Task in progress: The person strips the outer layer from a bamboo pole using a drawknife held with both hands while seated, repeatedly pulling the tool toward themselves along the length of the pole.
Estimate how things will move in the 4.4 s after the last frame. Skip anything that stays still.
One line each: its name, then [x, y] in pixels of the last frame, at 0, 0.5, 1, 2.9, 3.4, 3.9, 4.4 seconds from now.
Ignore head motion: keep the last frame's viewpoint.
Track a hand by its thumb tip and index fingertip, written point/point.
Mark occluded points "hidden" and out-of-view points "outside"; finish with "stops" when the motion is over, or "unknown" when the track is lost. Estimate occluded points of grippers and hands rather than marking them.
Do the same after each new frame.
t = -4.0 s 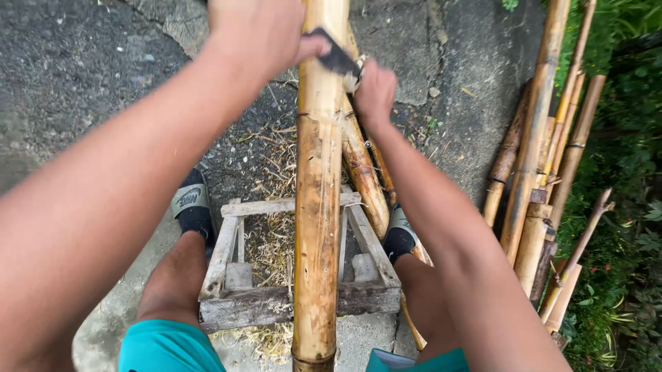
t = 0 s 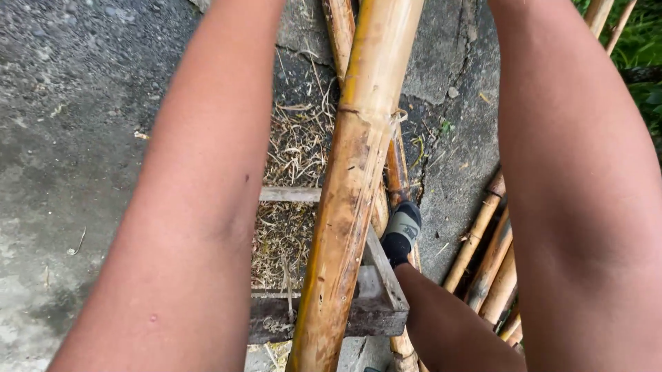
long black-handled scraping blade: hidden hidden outside hidden [282, 13] [261, 20] [256, 47]

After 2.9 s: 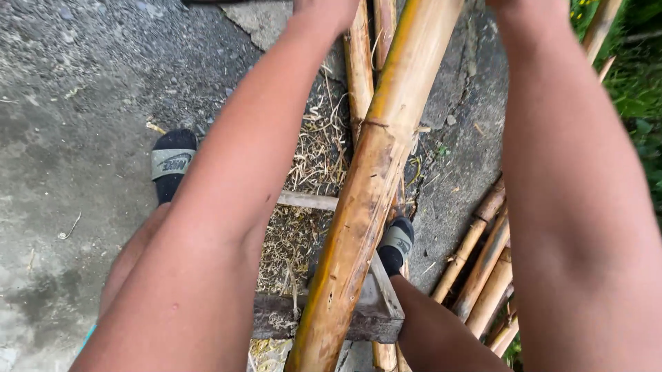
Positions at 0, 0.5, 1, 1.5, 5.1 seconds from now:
long black-handled scraping blade: hidden [326, 35] [311, 38] [302, 61] hidden

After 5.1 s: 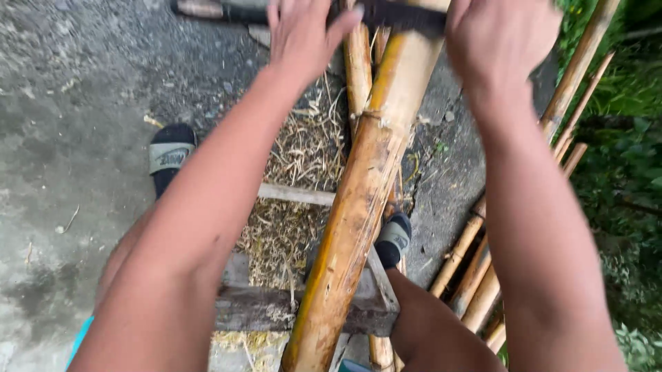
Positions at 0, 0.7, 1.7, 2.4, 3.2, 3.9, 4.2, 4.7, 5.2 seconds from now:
long black-handled scraping blade: hidden [302, 89] [290, 88] [293, 91] [272, 203] [250, 279] [245, 281] [225, 318] [269, 158]

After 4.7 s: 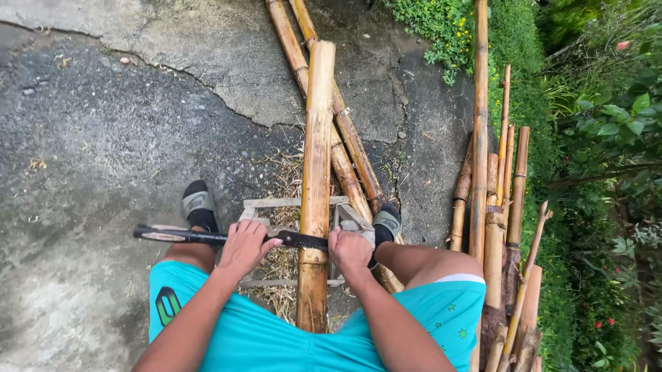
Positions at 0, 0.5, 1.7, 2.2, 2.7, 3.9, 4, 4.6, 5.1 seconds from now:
long black-handled scraping blade: [246, 239] [253, 147] [246, 106] [244, 111] [243, 115] [241, 197] [241, 203] [242, 233] [242, 250]
left hand: [280, 240]/[264, 235] [296, 140]/[274, 142] [306, 83]/[286, 109] [291, 84]/[278, 114] [285, 87]/[278, 112] [284, 175]/[277, 195] [284, 181]/[277, 200] [283, 209]/[278, 225] [283, 224]/[278, 241]
right hand: [336, 227]/[341, 241] [340, 124]/[350, 135] [338, 89]/[342, 107] [335, 89]/[341, 106] [335, 92]/[341, 111] [336, 179]/[340, 191] [336, 185]/[341, 198] [336, 212]/[340, 224] [336, 227]/[340, 239]

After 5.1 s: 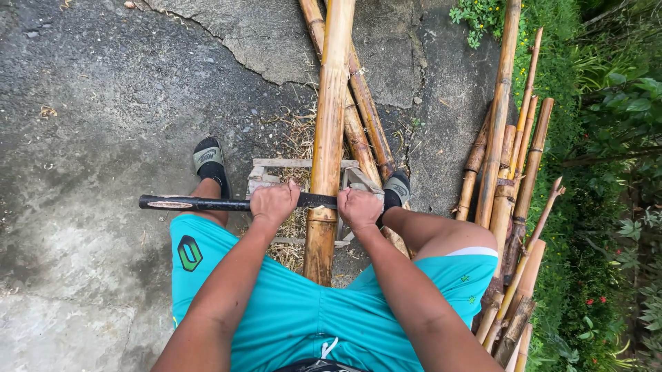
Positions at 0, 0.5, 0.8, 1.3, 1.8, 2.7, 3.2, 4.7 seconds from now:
long black-handled scraping blade: [250, 205] [251, 206] [249, 210] [250, 208] [248, 202] [252, 67] [255, 63] [251, 52]
left hand: [292, 182]/[286, 198] [292, 184]/[286, 202] [293, 187]/[286, 205] [294, 188]/[285, 205] [296, 181]/[285, 200] [308, 43]/[297, 72] [305, 37]/[298, 64] [311, 27]/[301, 55]
right hand: [345, 188]/[349, 200] [344, 190]/[348, 202] [344, 193]/[348, 205] [344, 197]/[349, 210] [345, 191]/[348, 202] [353, 52]/[358, 75] [354, 41]/[358, 63] [360, 38]/[362, 63]

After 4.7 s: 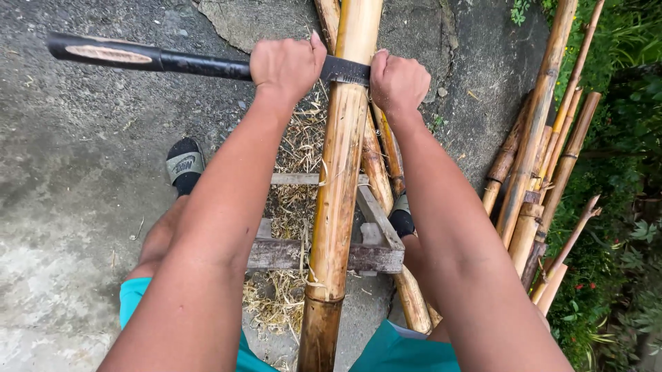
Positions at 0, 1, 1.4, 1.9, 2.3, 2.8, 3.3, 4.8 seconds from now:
long black-handled scraping blade: [228, 68] [222, 51] [222, 103] [219, 107] [228, 176] [235, 136] [230, 150] [226, 229]
left hand: [315, 35]/[300, 71] [320, 24]/[304, 53] [313, 82]/[296, 116] [313, 82]/[296, 109] [305, 148]/[291, 172] [309, 107]/[295, 133] [306, 127]/[292, 153] [296, 202]/[283, 221]
right hand: [385, 49]/[384, 82] [385, 41]/[384, 73] [375, 98]/[377, 122] [376, 97]/[377, 116] [365, 158]/[366, 179] [370, 118]/[370, 139] [367, 139]/[370, 162] [354, 205]/[357, 219]

